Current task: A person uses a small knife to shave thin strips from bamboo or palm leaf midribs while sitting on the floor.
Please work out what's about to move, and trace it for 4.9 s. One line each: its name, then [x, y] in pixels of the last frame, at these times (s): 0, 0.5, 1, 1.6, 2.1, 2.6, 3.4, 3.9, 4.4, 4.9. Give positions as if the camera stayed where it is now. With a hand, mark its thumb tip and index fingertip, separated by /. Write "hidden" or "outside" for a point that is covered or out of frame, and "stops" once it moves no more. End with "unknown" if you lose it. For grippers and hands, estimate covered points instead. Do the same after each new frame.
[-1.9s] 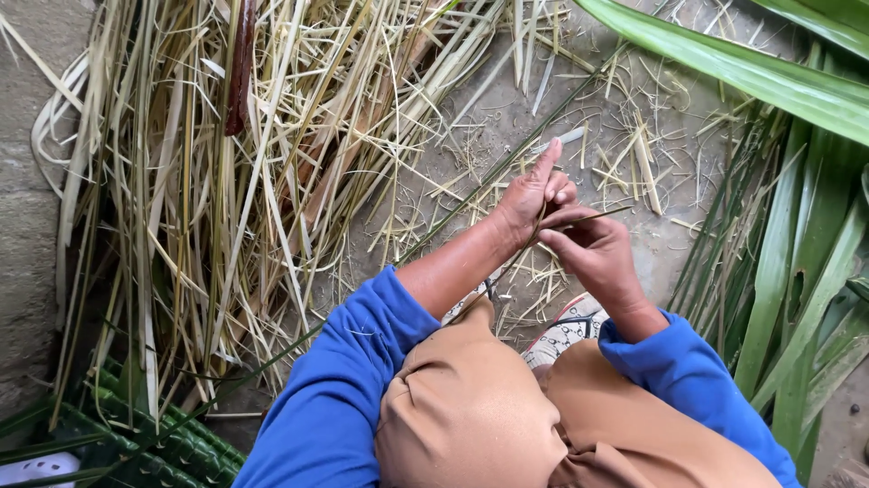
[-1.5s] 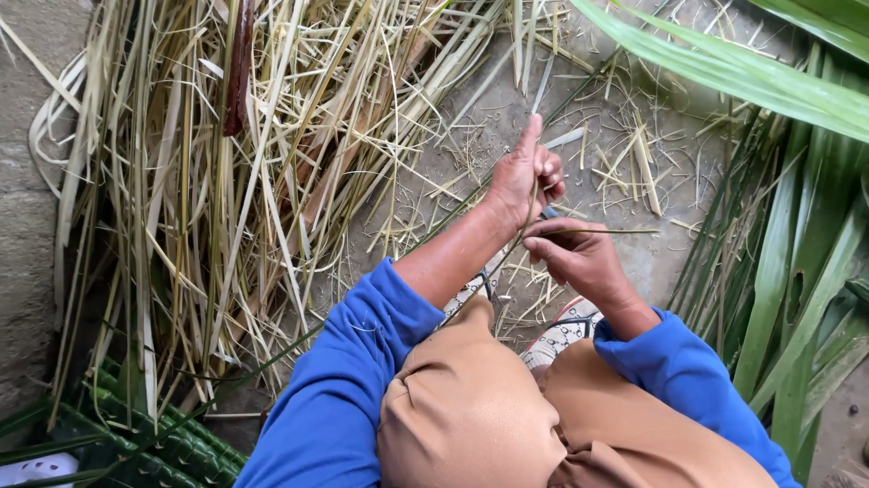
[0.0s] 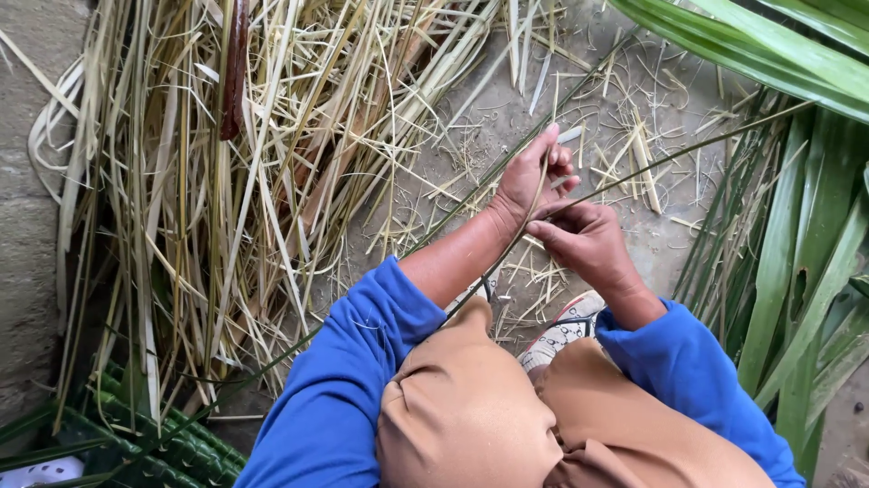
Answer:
long thin green midrib strip: [536, 221] [563, 196] [567, 194] [561, 197] [526, 232] [543, 214] [528, 232] [557, 208] [565, 211] [527, 243]
thin pale inner midrib strip: [546, 156] [588, 126] [599, 127] [598, 120] [528, 122] [553, 141] [544, 134] [561, 132] [595, 152] [537, 111]
left hand: [552, 124]/[551, 157] [580, 135]/[578, 163] [587, 138]/[580, 169] [578, 136]/[574, 167] [524, 110]/[532, 141] [555, 121]/[555, 152] [540, 121]/[543, 154] [560, 131]/[557, 170] [565, 131]/[566, 173] [531, 104]/[543, 149]
right hand: [534, 229]/[539, 221] [567, 201]/[568, 193] [568, 200]/[572, 192] [560, 204]/[566, 193] [520, 243]/[524, 233] [540, 223]/[547, 213] [521, 245]/[526, 232] [554, 214]/[558, 206] [561, 223]/[566, 212] [523, 256]/[523, 241]

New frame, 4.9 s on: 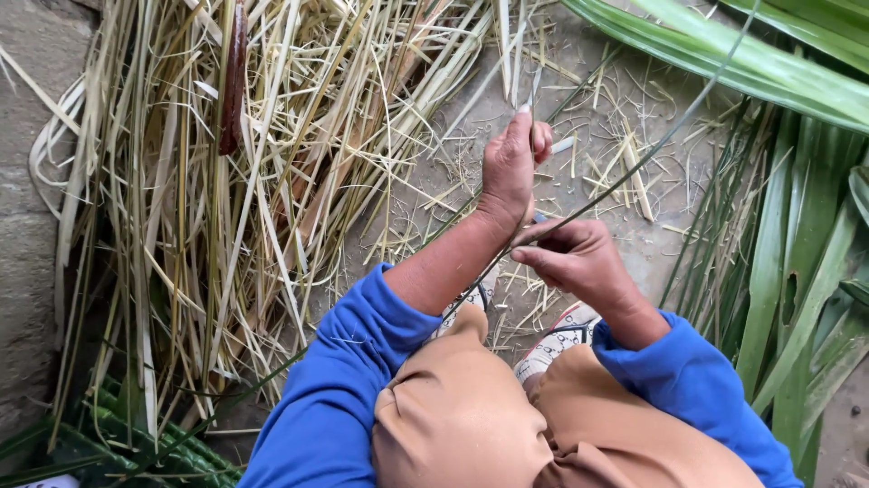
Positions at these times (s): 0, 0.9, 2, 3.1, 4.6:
long thin green midrib strip: [521, 244] [566, 202] [548, 231] [587, 195] [571, 214]
thin pale inner midrib strip: [528, 115] [602, 122] [563, 73] [600, 86] [628, 51]
left hand: [522, 108]/[534, 151] [593, 111]/[588, 168] [563, 79]/[565, 130] [596, 96]/[597, 143] [606, 78]/[617, 122]
right hand: [517, 257]/[518, 242] [564, 209]/[569, 198] [553, 245]/[551, 228] [587, 201]/[592, 194] [560, 232]/[569, 223]

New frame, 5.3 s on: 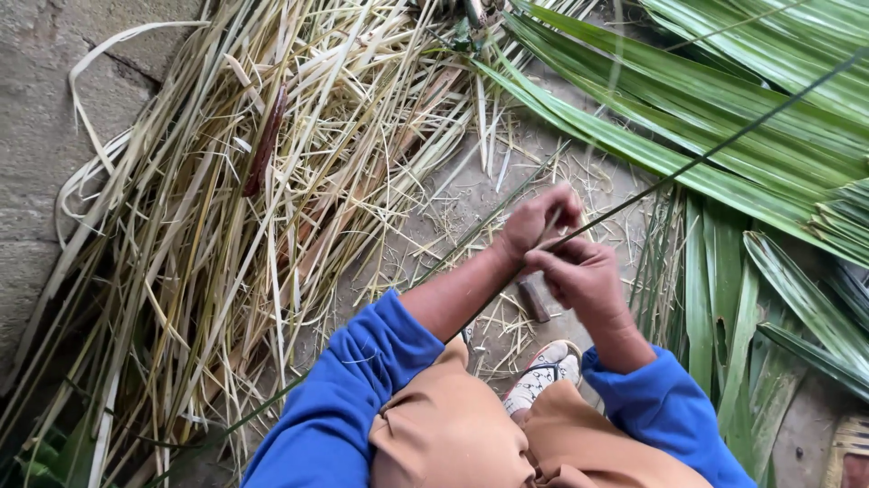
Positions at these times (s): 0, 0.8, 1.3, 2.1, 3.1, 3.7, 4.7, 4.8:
thin pale inner midrib strip: [591, 149] [615, 142] [588, 97] [546, 128] [512, 157] [522, 120] [529, 127] [552, 127]
left hand: [574, 191]/[575, 218] [572, 190]/[579, 217] [539, 179]/[548, 202] [539, 193]/[547, 223] [516, 163]/[528, 200] [526, 186]/[532, 208] [523, 187]/[536, 221] [543, 191]/[547, 232]
right hand: [533, 255]/[540, 253] [547, 250]/[554, 246] [541, 254]/[546, 254] [553, 243]/[555, 244] [530, 265]/[532, 261] [532, 256]/[538, 256] [529, 264]/[532, 264] [548, 251]/[546, 251]

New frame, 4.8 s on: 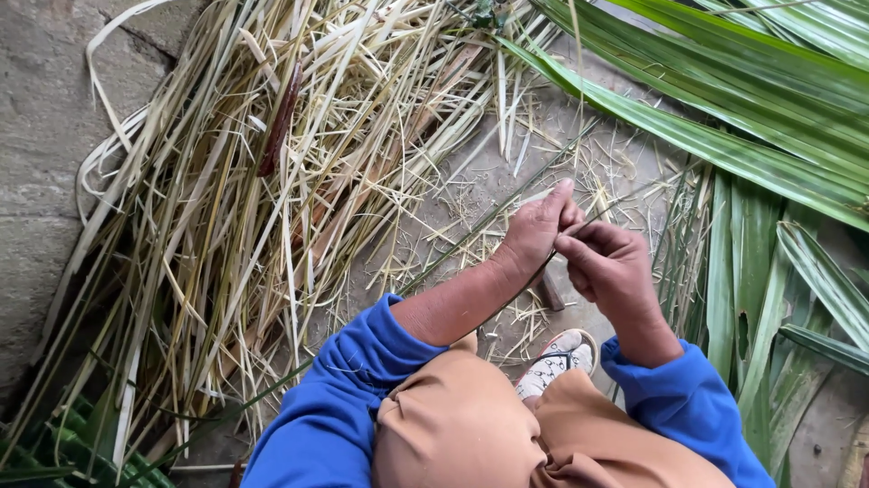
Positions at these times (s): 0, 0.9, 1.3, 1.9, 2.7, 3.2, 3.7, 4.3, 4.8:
small knife with wooden handle: [545, 282] [545, 282] [545, 282] [545, 282] [545, 269] [545, 265] [571, 289] [716, 249] [672, 254]
long thin green midrib strip: [565, 235] [562, 233] [601, 229] [673, 249] [523, 248] [500, 212] [523, 189] [625, 256] [622, 181]
thin pale inner midrib strip: [580, 108] [571, 107] [550, 108] [226, 183] hidden hidden hidden hidden hidden
left hand: [565, 177]/[567, 220] [553, 175]/[549, 213] [513, 180]/[510, 212] [178, 200]/[202, 205] [530, 251]/[529, 239] [485, 215]/[495, 208] [526, 197]/[528, 182] [588, 292]/[595, 293] [592, 206]/[596, 199]
right hand: [568, 240]/[566, 240] [556, 241]/[559, 236] [591, 231]/[595, 227] [668, 249]/[671, 249] [505, 297]/[511, 294] [554, 290]/[569, 272] [573, 268]/[563, 281] [702, 212]/[698, 207] [663, 221]/[649, 233]

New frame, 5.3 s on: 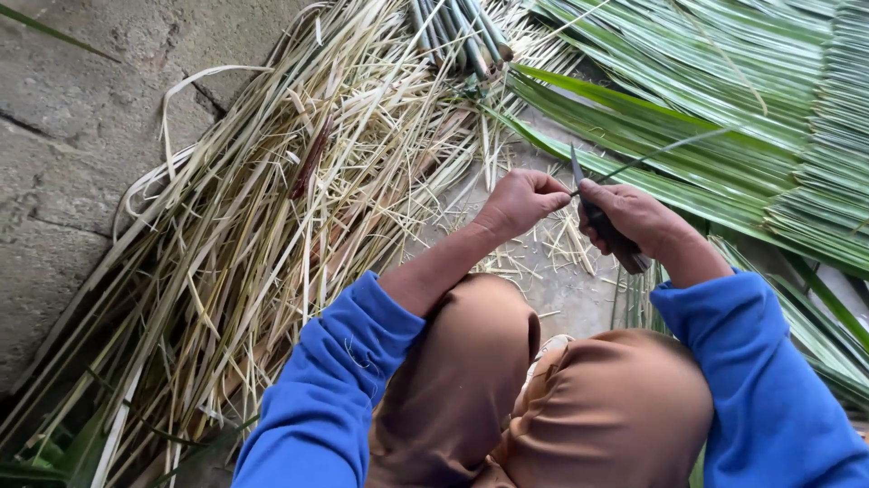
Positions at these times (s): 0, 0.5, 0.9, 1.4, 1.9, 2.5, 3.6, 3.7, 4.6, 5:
small knife with wooden handle: [596, 214] [582, 216] [575, 225] [552, 297] [492, 282] stops
long thin green midrib strip: [582, 190] [582, 179] [573, 183] [543, 199] [547, 225] [542, 233] [581, 249] [611, 228] [564, 221] [571, 221]
left hand: [565, 202]/[568, 197] [561, 195]/[562, 192] [550, 195]/[552, 197] [525, 212]/[529, 212] [528, 239]/[532, 234] [517, 229]/[518, 225] [474, 203]/[477, 207] [490, 202]/[496, 203] [493, 216]/[503, 220] [484, 215]/[489, 218]
right hand: [579, 178]/[584, 219] [564, 177]/[578, 215] [557, 181]/[574, 224] [532, 296]/[543, 300] [562, 220]/[558, 215] [528, 237]/[531, 228] [551, 246]/[553, 235] [572, 228]/[573, 218] [556, 220]/[558, 211] [559, 223]/[553, 217]

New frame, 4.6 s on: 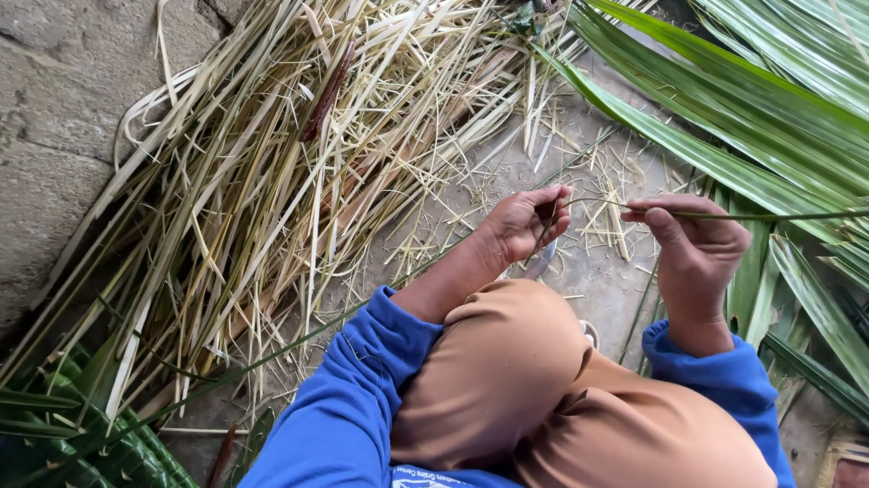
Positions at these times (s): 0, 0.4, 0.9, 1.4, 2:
long thin green midrib strip: [652, 211] [662, 214] [650, 208] [635, 210] [627, 227]
left hand: [554, 186]/[566, 193] [543, 183]/[549, 187] [584, 202]/[597, 221] [577, 209]/[585, 225] [499, 154]/[512, 159]
right hand: [652, 215]/[658, 204] [661, 222]/[654, 213] [627, 205]/[634, 192] [616, 212]/[622, 196] [599, 230]/[584, 236]

